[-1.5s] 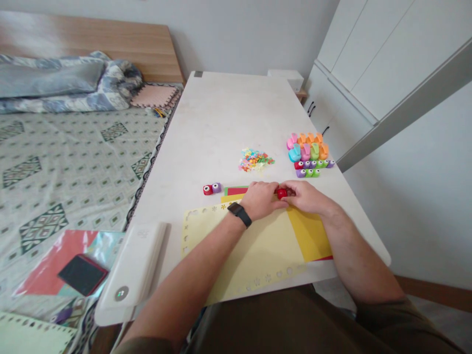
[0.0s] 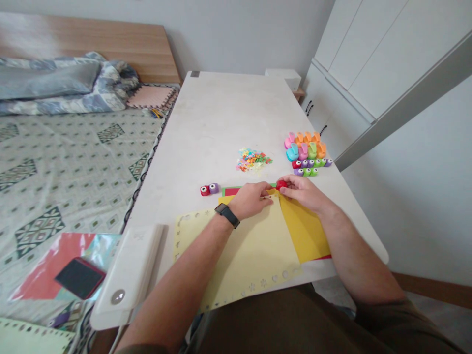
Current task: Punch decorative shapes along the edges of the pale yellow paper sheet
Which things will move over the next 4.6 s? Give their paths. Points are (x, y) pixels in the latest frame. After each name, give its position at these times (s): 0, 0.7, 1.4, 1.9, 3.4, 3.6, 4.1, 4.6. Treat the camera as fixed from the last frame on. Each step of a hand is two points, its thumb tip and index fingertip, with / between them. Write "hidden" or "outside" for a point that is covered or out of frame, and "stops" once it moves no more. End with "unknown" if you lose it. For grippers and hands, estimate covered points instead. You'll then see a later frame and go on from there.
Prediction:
small red craft punch: (282, 185) (285, 178) (279, 180) (276, 180) hidden (324, 169) stops
left hand: (272, 201)/(274, 192) (270, 199)/(272, 192) (270, 199)/(271, 181) (269, 202)/(269, 200) stops
right hand: (280, 189)/(277, 183) (287, 176)/(283, 178) (283, 177)/(278, 181) (279, 177)/(274, 182) unknown

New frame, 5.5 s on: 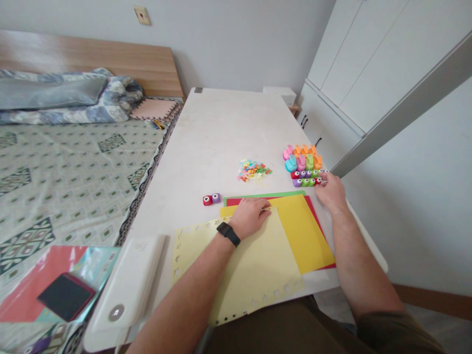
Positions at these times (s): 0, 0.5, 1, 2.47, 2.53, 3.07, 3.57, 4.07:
small purple craft punch: (216, 198) (216, 198) (216, 198) (216, 198) (216, 198) (216, 197) (263, 176) (279, 187)
right hand: (318, 185)/(319, 175) (313, 185)/(318, 175) (318, 183)/(320, 175) (306, 177)/(314, 165) (291, 181)/(296, 167) (216, 201)/(213, 196) (264, 179)/(268, 174) (282, 187)/(284, 185)

